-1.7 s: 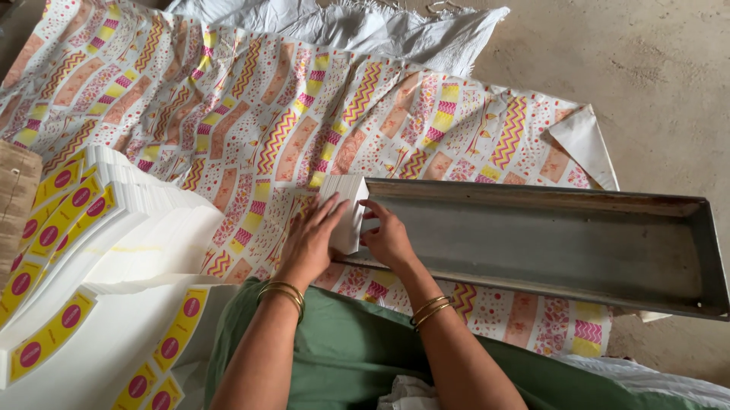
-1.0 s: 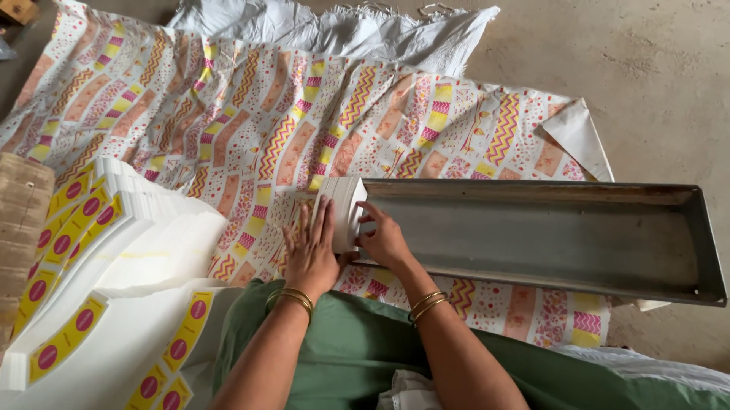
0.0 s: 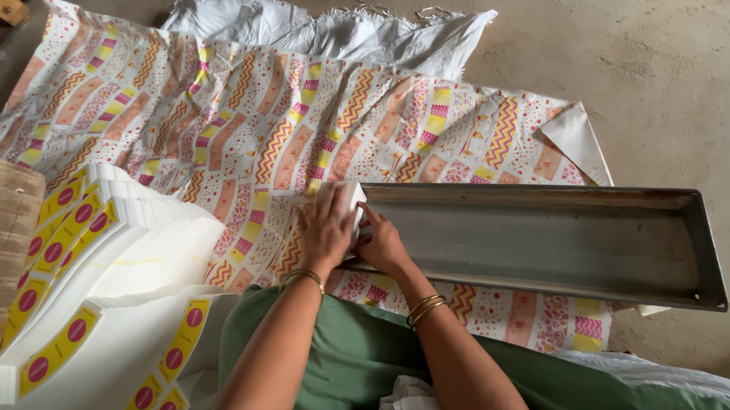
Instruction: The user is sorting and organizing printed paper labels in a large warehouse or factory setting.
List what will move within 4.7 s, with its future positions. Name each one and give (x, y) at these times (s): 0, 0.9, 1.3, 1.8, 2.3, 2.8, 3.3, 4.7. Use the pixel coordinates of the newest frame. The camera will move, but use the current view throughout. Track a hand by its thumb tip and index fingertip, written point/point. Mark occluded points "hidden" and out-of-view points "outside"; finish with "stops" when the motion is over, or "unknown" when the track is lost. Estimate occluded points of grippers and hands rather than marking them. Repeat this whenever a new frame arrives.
white-edged stack of paper cup blanks: (341, 212) (291, 262) stops
stack of yellow Nescafe cup labels: (145, 396) (145, 396) (145, 396) (145, 396) (143, 408) outside outside outside
stack of yellow Nescafe cup labels: (172, 402) (172, 402) (172, 402) (172, 402) (172, 402) (172, 402) hidden outside
left hand: (347, 204)/(325, 175) outside outside outside outside outside outside outside
right hand: (355, 249)/(359, 201) (386, 206)/(372, 168) (391, 356)/(376, 342) (393, 355)/(380, 344) (395, 358)/(380, 347) (396, 360)/(384, 348) (402, 357)/(387, 346) outside

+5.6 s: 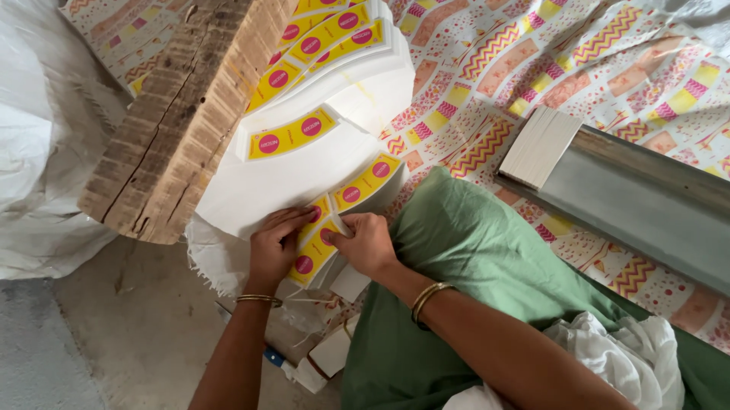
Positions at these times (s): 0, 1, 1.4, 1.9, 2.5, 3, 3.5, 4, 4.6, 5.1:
stack of yellow Nescafe cup labels: (315, 251) (326, 234) (348, 216) (349, 245) stops
stack of yellow Nescafe cup labels: (366, 182) (366, 182) (366, 182) (366, 182) (366, 182) (377, 172) (376, 164) (373, 167) (374, 184) (374, 184)
left hand: (295, 225)/(312, 211) (311, 245)/(302, 215) (305, 239)/(308, 230) (317, 263)/(314, 227) (359, 211)/(343, 188) (366, 189)/(364, 171) (364, 181)/(358, 176) (353, 180)/(354, 176) (334, 270)/(322, 234) (319, 253)/(311, 229)
right hand: (323, 234)/(332, 236) (333, 224)/(332, 231) (353, 214)/(344, 211) (354, 210)/(366, 202) (393, 181)/(380, 184) (374, 183)/(390, 176) (384, 154)/(401, 153) (368, 156)/(372, 175) (352, 184)/(357, 177) (355, 210)/(356, 207)

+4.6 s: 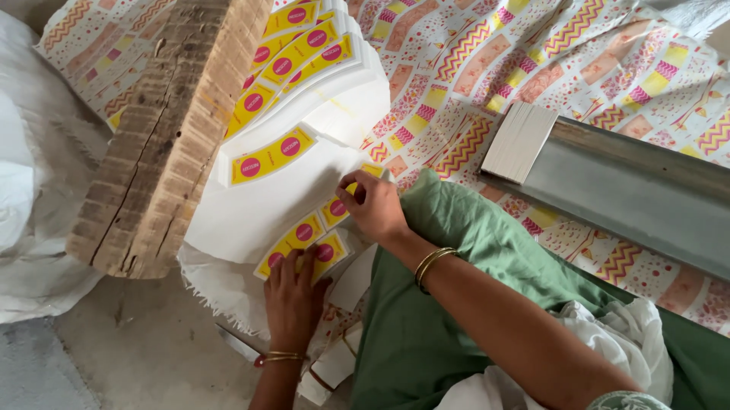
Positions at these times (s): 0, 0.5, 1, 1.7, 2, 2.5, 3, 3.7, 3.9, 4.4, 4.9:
stack of yellow Nescafe cup labels: (290, 244) (290, 244) (290, 244) (290, 244) (290, 244) (306, 241) (304, 250) (307, 244) (301, 243) (303, 240) (294, 244)
stack of yellow Nescafe cup labels: (316, 260) (316, 260) (316, 260) (316, 260) (316, 260) (350, 238) (351, 259) (356, 250) (348, 251) (351, 248) (321, 261)
left hand: (328, 282)/(313, 247) (312, 265)/(302, 243) (321, 259)/(317, 249) (321, 271)/(315, 254) (318, 275)/(317, 253) (319, 274)/(319, 257) (321, 274)/(314, 251) (310, 265)/(302, 244) (304, 261)/(296, 243) (306, 264)/(296, 243) (267, 291)/(255, 280)
right hand: (339, 193)/(343, 186) (346, 219)/(346, 215) (340, 231)/(308, 223) (334, 243)/(307, 253) (335, 241)/(309, 254) (344, 240)/(311, 253) (343, 222)/(320, 213) (354, 222)/(335, 211) (356, 223)/(336, 213) (320, 235)/(319, 250) (325, 237)/(324, 236)

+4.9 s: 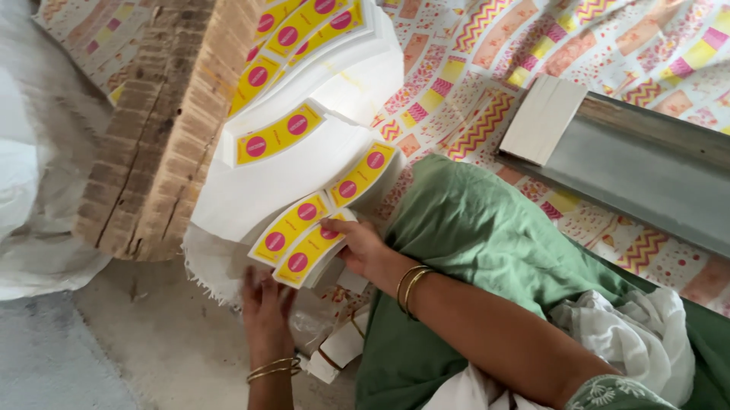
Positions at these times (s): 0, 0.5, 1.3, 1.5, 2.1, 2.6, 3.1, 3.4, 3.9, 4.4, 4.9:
stack of yellow Nescafe cup labels: (290, 225) (292, 224) (272, 262) (219, 290) outside outside outside outside outside outside outside
stack of yellow Nescafe cup labels: (313, 246) (313, 244) (300, 275) (255, 312) outside outside outside outside outside outside outside
left hand: (263, 273)/(251, 260) (286, 238)/(294, 234) (277, 277)/(279, 279) (233, 305)/(237, 308) (684, 281)/(643, 254) outside outside outside outside outside outside
right hand: (324, 218)/(323, 217) (326, 216)/(325, 217) (358, 209)/(341, 195) (358, 206)/(343, 195) outside outside outside outside outside outside outside

